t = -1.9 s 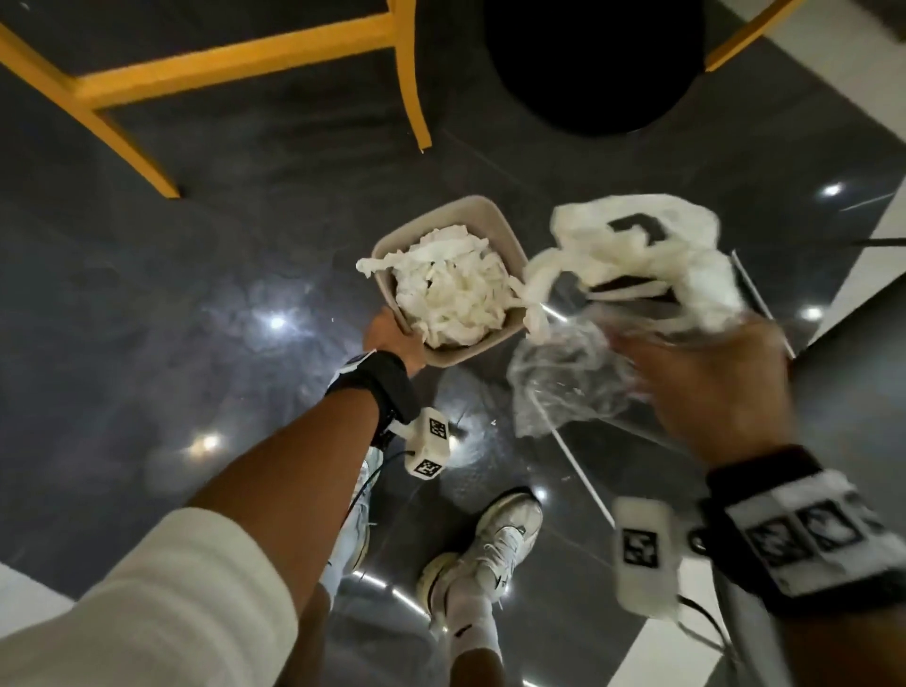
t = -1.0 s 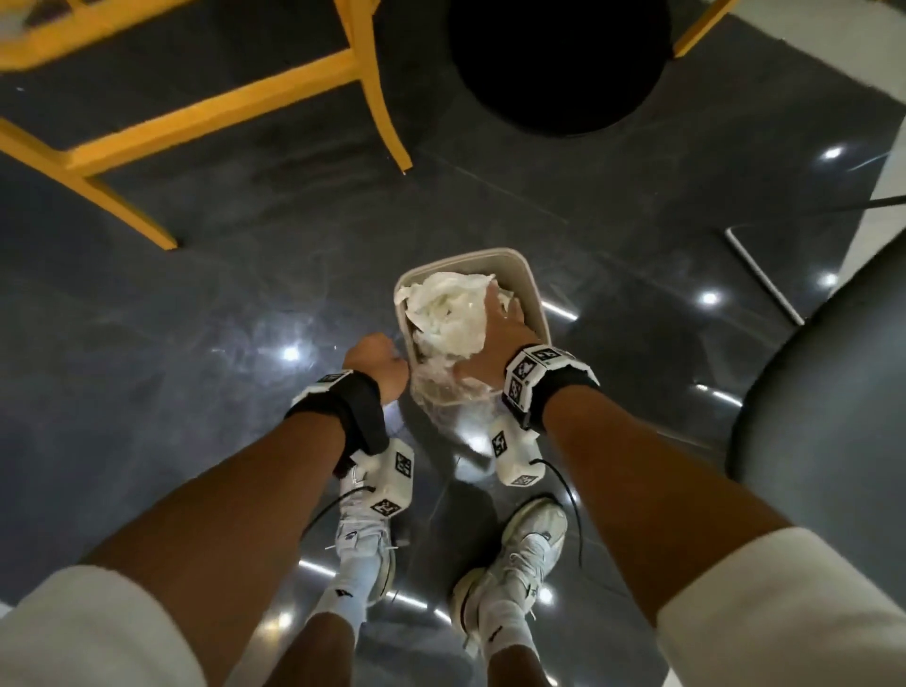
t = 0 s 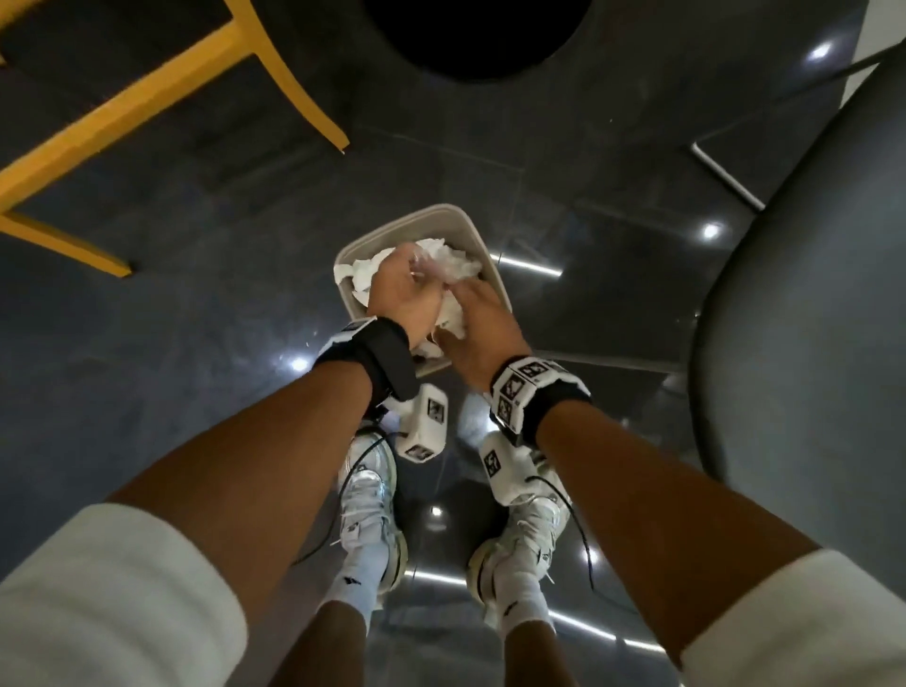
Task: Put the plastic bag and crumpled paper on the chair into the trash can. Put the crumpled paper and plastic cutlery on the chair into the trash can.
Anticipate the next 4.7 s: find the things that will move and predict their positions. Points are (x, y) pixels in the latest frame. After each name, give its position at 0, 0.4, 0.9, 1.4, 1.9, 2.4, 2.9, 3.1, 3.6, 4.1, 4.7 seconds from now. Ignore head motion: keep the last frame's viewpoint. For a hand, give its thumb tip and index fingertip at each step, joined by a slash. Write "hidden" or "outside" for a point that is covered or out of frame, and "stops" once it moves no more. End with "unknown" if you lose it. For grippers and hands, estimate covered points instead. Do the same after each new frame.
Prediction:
clear plastic bag with crumpled paper: (436, 283) (417, 280) (443, 267) stops
left hand: (438, 276)/(440, 269) (410, 296)/(413, 276) (391, 290)/(385, 298) (822, 257)/(811, 242) outside outside outside outside outside outside outside
right hand: (439, 340)/(445, 281) (430, 328)/(443, 292) (547, 317)/(573, 254) outside outside outside outside outside outside outside outside

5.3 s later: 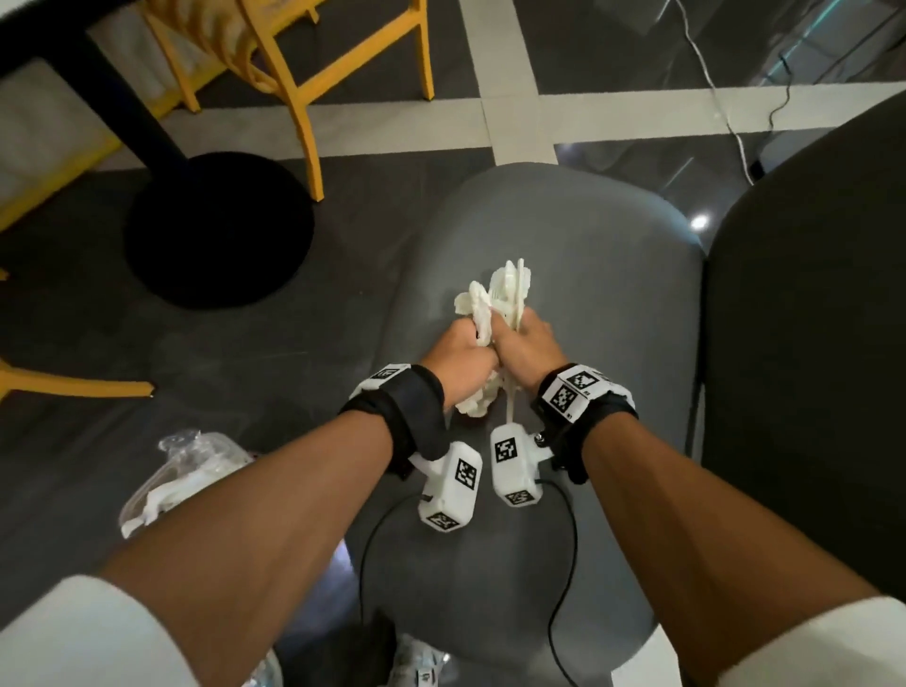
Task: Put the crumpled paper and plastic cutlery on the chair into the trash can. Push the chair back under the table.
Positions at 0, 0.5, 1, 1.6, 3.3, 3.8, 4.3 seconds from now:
white plastic cutlery with paper scraps: (510, 305) (260, 403) (187, 459) (211, 478) hidden hidden hidden
twisted loop of white paper: (477, 323) (239, 449) (188, 506) (191, 488) hidden hidden hidden
left hand: (500, 362)/(524, 331) (182, 488)/(205, 449) (174, 546)/(177, 548) (164, 525)/(155, 527) unknown
right hand: (484, 305)/(488, 314) (242, 440)/(262, 431) (195, 490)/(206, 465) (202, 512)/(215, 467) outside unknown

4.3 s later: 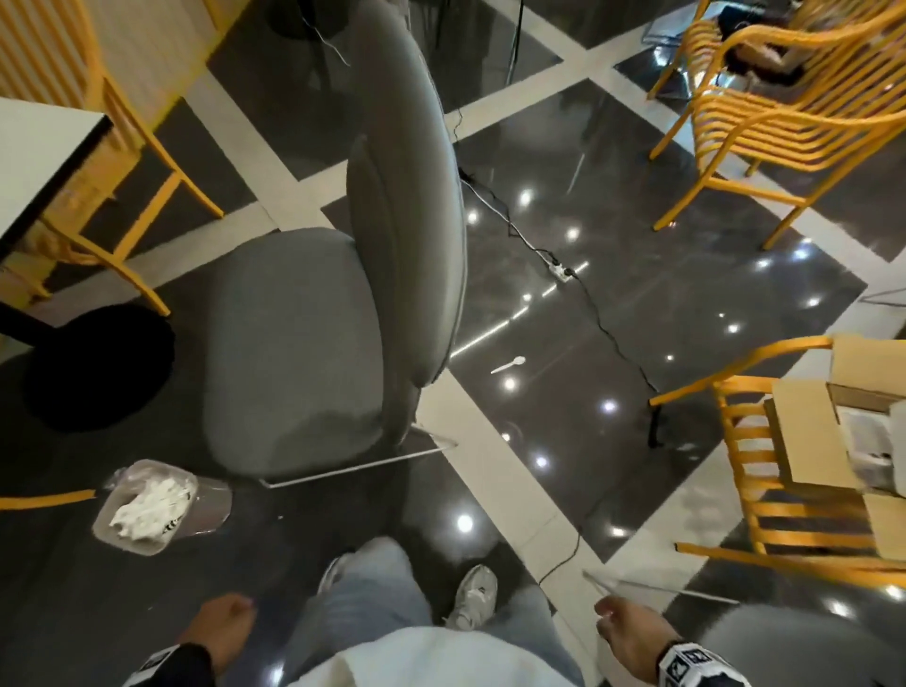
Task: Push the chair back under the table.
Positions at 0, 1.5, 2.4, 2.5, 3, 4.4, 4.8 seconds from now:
gray padded chair: (361, 297) (350, 271) (359, 275) (358, 274) (353, 269) (181, 252) (124, 233)
right hand: (591, 618)/(585, 617) (390, 77)/(405, 93) (417, 102)/(443, 114) (415, 106)/(443, 115) (404, 105)/(428, 113) (190, 96)/(228, 101) (125, 90)/(165, 92)

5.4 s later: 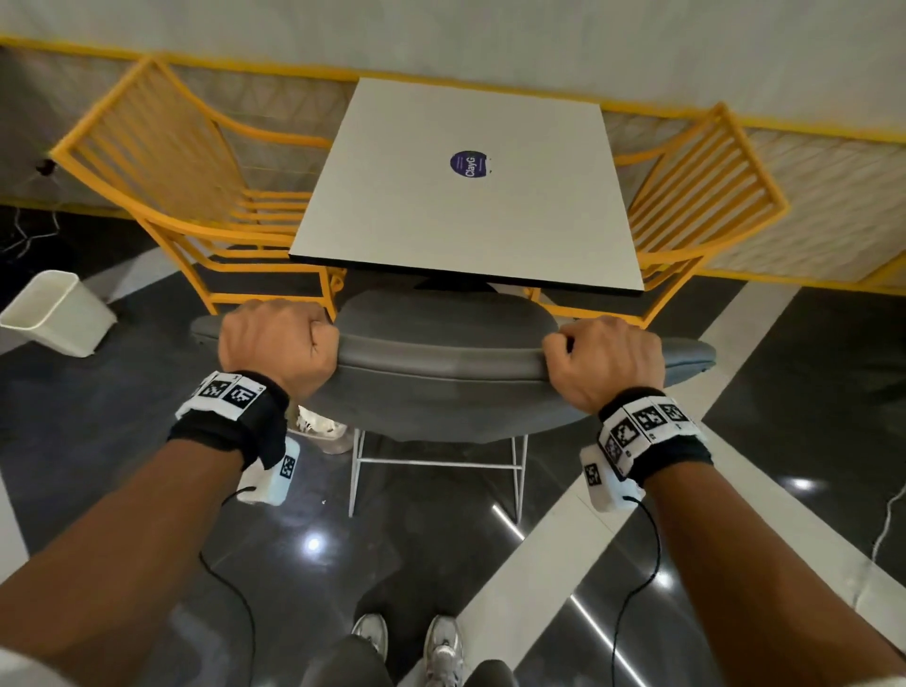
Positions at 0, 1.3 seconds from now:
gray padded chair: (446, 368) (411, 370)
left hand: (323, 324)/(317, 344) (293, 379)/(283, 333)
right hand: (562, 336)/(584, 370) (520, 404)/(527, 365)

